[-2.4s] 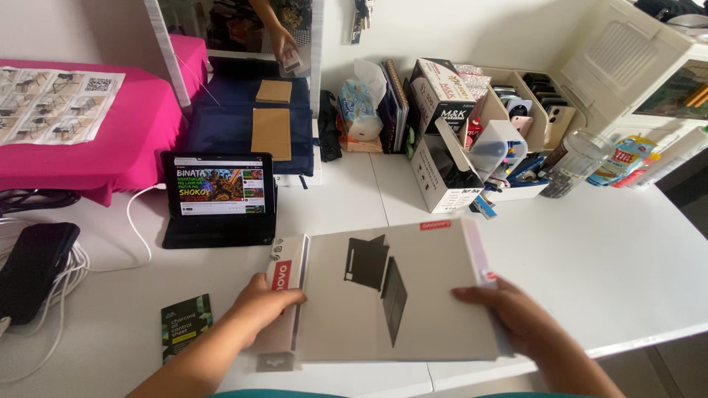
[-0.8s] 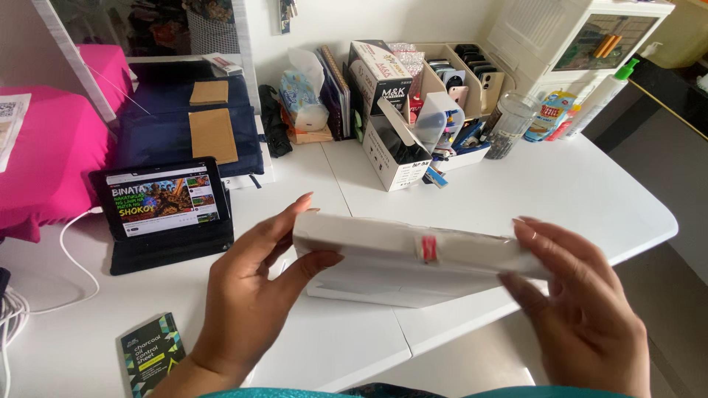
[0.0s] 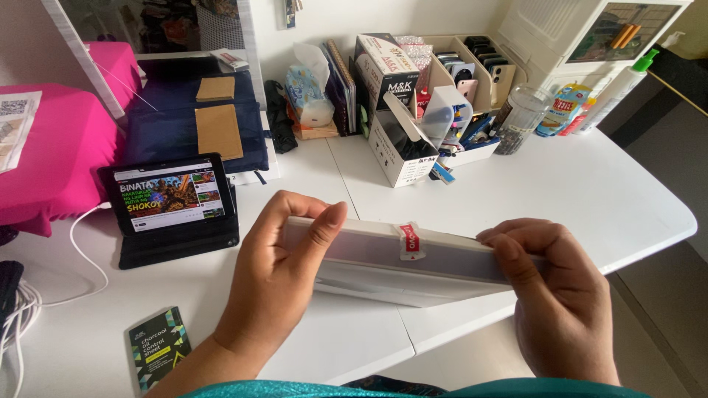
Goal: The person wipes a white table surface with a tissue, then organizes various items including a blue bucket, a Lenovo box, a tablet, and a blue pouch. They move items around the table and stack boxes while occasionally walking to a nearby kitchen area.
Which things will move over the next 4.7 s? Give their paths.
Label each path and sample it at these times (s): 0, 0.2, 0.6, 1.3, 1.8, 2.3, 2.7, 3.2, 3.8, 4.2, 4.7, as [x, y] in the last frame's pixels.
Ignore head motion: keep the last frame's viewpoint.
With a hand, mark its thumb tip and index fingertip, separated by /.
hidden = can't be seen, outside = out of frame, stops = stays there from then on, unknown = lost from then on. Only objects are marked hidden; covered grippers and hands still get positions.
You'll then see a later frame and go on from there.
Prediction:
large white Lenovo keyboard box: [407, 265] [405, 266] [412, 265] [413, 257] [413, 258] [411, 257] [414, 253] [393, 247] [21, 181] outside outside
left hand: [340, 219]/[331, 228] [357, 234]/[342, 227] [367, 206]/[352, 186] [366, 197]/[355, 201] [367, 194]/[352, 200] [368, 191]/[355, 194] [414, 196]/[377, 199] [407, 235]/[402, 167] outside outside outside
right hand: [503, 245]/[491, 247] [483, 254]/[470, 250] [474, 224]/[479, 232] [500, 219]/[489, 221] [525, 217]/[516, 222] [512, 204]/[514, 200] [484, 183]/[478, 183] [512, 161]/[515, 139] [286, 212]/[273, 216] [70, 143]/[76, 157] [47, 116]/[79, 122]

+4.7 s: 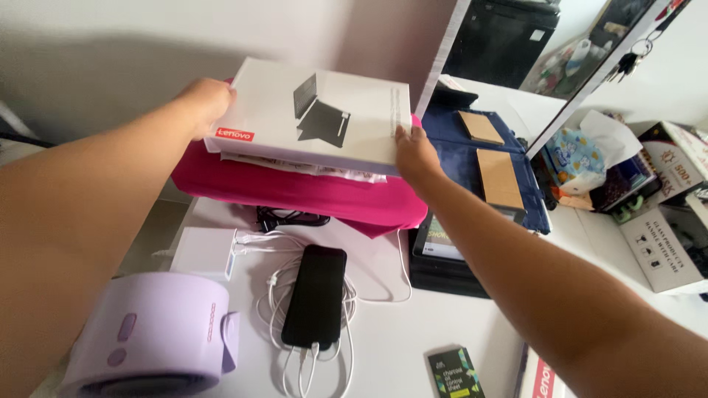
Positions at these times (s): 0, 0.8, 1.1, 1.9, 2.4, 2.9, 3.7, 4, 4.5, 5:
large white Lenovo keyboard box: [313, 116] [318, 123] [319, 132] stops
slim white Lenovo pen box: [542, 378] [542, 378] [542, 378] [558, 305] [302, 100] [311, 98] [339, 97] stops
dark green charcoal sheet packet: [456, 376] [456, 376] [456, 376] [456, 376] [475, 391] [464, 377] [511, 363] [599, 363] outside outside
left hand: [237, 92]/[242, 99] [259, 127]/[250, 117] [454, 282]/[451, 280] [566, 352]/[548, 333] [346, 112]/[341, 118] [354, 102]/[357, 113] [497, 349]/[499, 354] [576, 351]/[574, 345] [678, 339]/[662, 329] outside
right hand: [401, 130]/[404, 136] [535, 254]/[529, 248] [570, 373]/[565, 377] [584, 315]/[548, 319] [454, 387]/[480, 338] outside/[458, 365] [493, 371]/[518, 331] [632, 367]/[609, 354] outside outside

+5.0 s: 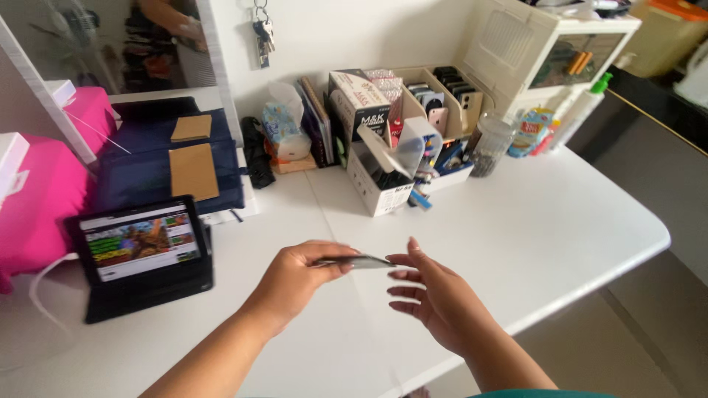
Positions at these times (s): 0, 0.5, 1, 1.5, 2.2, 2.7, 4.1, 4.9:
dark green charcoal sheet packet: [354, 262] [502, 238] [419, 189] [376, 178] hidden hidden hidden hidden
brown cardboard pieces: [194, 171] [194, 171] [194, 171] [194, 171] [194, 171] [194, 171] [194, 172] [171, 138]
left hand: [346, 269]/[357, 255] [482, 249]/[500, 234] [414, 192]/[401, 196] [361, 166]/[358, 169] [387, 211]/[391, 217] [365, 346]/[373, 357] outside [120, 269]/[129, 287]
right hand: [409, 250]/[388, 265] [512, 215]/[499, 219] [518, 210]/[507, 208] [522, 244]/[512, 249] [513, 268]/[505, 271] [438, 330]/[428, 331] [193, 174]/[235, 147] [238, 130]/[202, 133]

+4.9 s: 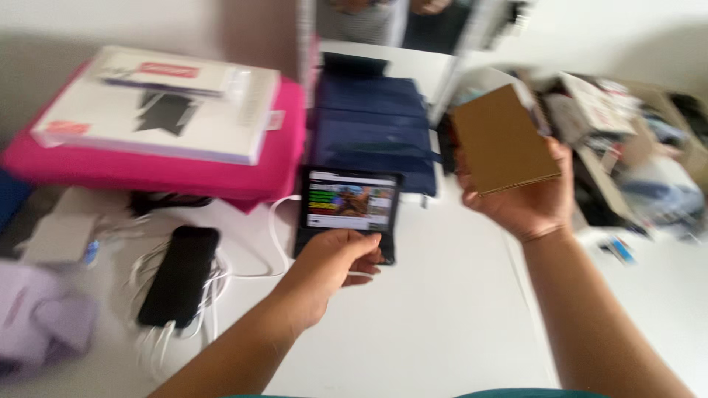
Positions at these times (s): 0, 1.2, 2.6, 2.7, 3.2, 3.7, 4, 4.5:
brown cardboard pieces: [503, 138] outside outside outside outside outside outside hidden
left hand: [373, 239]/[372, 256] outside outside outside outside outside outside outside
right hand: [553, 142]/[485, 127] outside outside outside outside outside outside outside

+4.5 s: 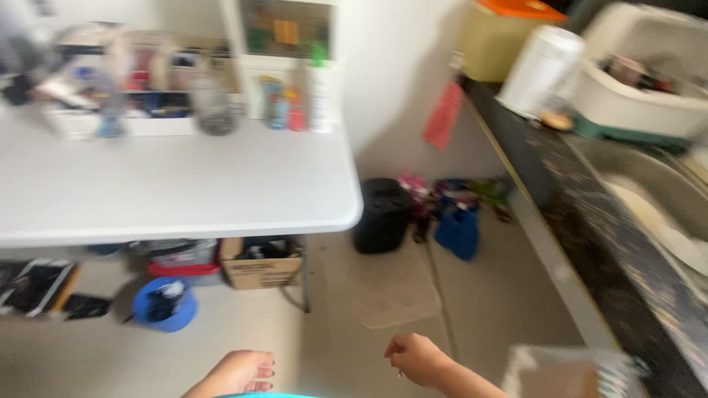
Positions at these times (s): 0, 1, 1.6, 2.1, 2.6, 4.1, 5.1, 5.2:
left hand: [270, 358]/[274, 365] outside outside outside outside outside outside outside
right hand: [396, 361]/[391, 358] outside outside outside outside outside outside/[11, 114] outside/[5, 109]

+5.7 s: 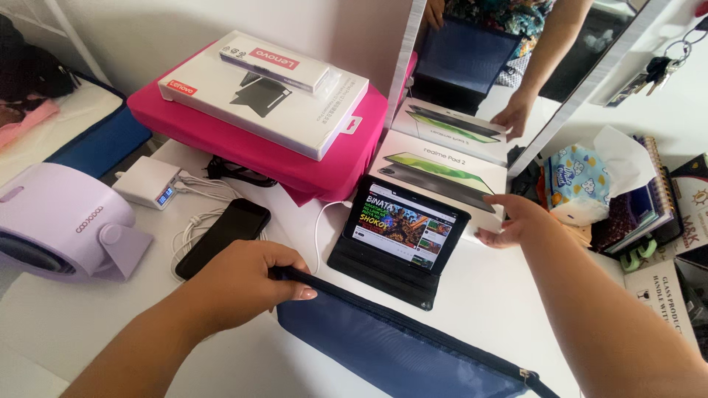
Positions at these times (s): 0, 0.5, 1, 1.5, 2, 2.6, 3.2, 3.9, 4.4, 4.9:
navy blue zip pouch: [398, 345] [412, 327] [413, 333] [416, 344] [360, 370] outside outside outside outside outside
white realme Pad 2 box: [440, 179] [439, 174] [440, 171] [443, 168] [470, 153] [482, 294] [361, 394] outside outside outside
left hand: [315, 296]/[302, 291] [308, 283]/[303, 278] [311, 287]/[305, 282] [313, 293]/[307, 288] [305, 289]/[302, 283] [279, 292]/[293, 307] [287, 315]/[308, 326] [290, 357]/[311, 335] [316, 335]/[335, 332] [432, 349]/[422, 343]
right hand: [485, 199]/[497, 228] [470, 197]/[478, 215] [482, 195]/[483, 224] [492, 170]/[486, 185] [531, 146]/[526, 159] [611, 370]/[578, 347] outside outside outside outside

